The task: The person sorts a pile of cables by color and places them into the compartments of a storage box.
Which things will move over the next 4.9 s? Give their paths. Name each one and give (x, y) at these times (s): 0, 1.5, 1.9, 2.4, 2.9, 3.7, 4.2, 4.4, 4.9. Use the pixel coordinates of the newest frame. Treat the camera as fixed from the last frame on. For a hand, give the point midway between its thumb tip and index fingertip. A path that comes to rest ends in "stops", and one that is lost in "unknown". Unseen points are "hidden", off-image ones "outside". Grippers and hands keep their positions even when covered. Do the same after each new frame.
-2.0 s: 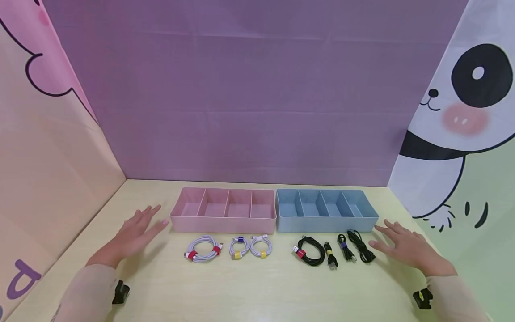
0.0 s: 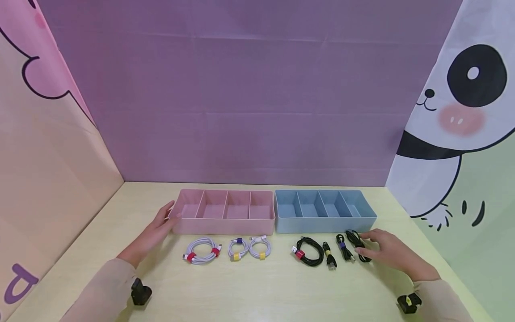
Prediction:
plain black bundled cable: (358, 246) (359, 241) (361, 236) (362, 227) (362, 218) (362, 207) (361, 204) stops
right hand: (347, 241) (348, 240) (350, 236) (351, 227) (352, 219) (351, 208) (351, 204) stops

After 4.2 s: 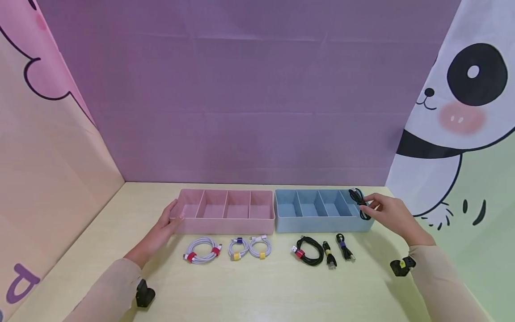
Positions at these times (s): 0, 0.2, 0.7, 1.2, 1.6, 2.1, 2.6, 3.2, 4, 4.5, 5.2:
plain black bundled cable: (361, 203) (361, 202) (361, 200) (361, 201) (360, 202) (353, 210) stops
right hand: (352, 204) (351, 202) (351, 201) (351, 201) (351, 201) (350, 202) (351, 206) (348, 213) (343, 225) (339, 234) (335, 245)

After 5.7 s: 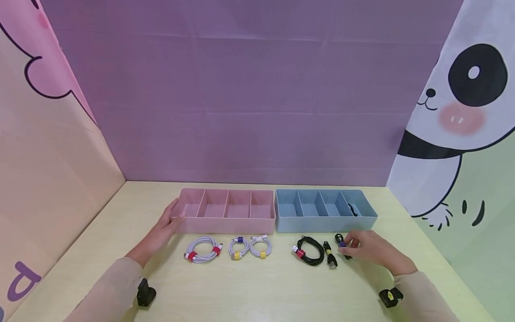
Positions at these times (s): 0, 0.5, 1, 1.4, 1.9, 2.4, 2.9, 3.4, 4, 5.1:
black cable with blue tie: (343, 246) (343, 246) (343, 244) (342, 244) (342, 241) (343, 237) (343, 234) (343, 227) (342, 222) (339, 208)
right hand: (332, 246) (332, 247) (332, 246) (332, 246) (333, 243) (333, 239) (333, 236) (333, 229) (333, 224) (329, 211)

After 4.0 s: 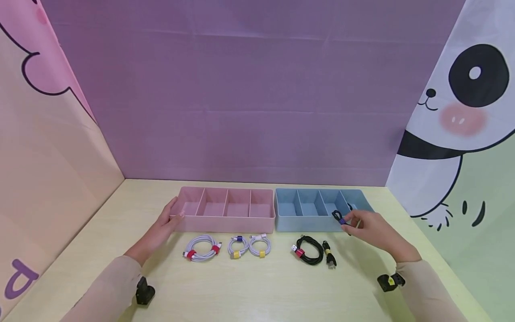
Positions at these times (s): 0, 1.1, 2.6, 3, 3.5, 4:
black cable with blue tie: (342, 222) (338, 207) (338, 199) (338, 199) (331, 212) (331, 212)
right hand: (332, 224) (328, 210) (329, 202) stops

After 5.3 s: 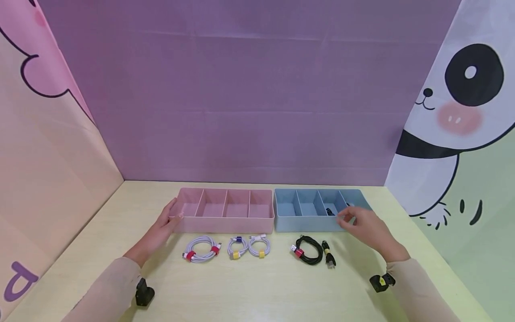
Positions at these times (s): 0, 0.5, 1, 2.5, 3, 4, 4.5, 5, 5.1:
black cable with yellow tie: (328, 253) (328, 253) (328, 253) (328, 253) (328, 253) (330, 251) (329, 247) (328, 241) (328, 240)
right hand: (328, 219) (328, 226) (325, 234) (320, 252) (319, 253) (322, 252) (321, 248) (319, 241) (318, 240)

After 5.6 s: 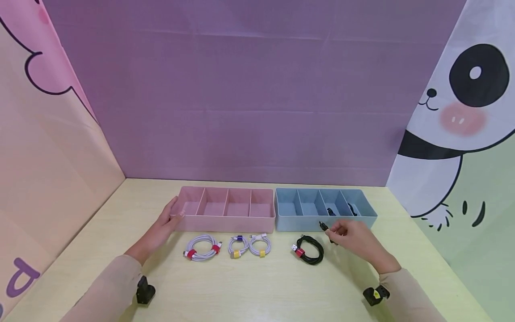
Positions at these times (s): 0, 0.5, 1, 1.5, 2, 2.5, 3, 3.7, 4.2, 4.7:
black cable with yellow tie: (328, 233) (326, 225) (324, 222) (322, 216) (318, 210) (314, 204) (313, 202) (312, 201) (308, 213) (308, 213)
right hand: (319, 232) (319, 226) (316, 223) (314, 218) (311, 212) (305, 206) stops

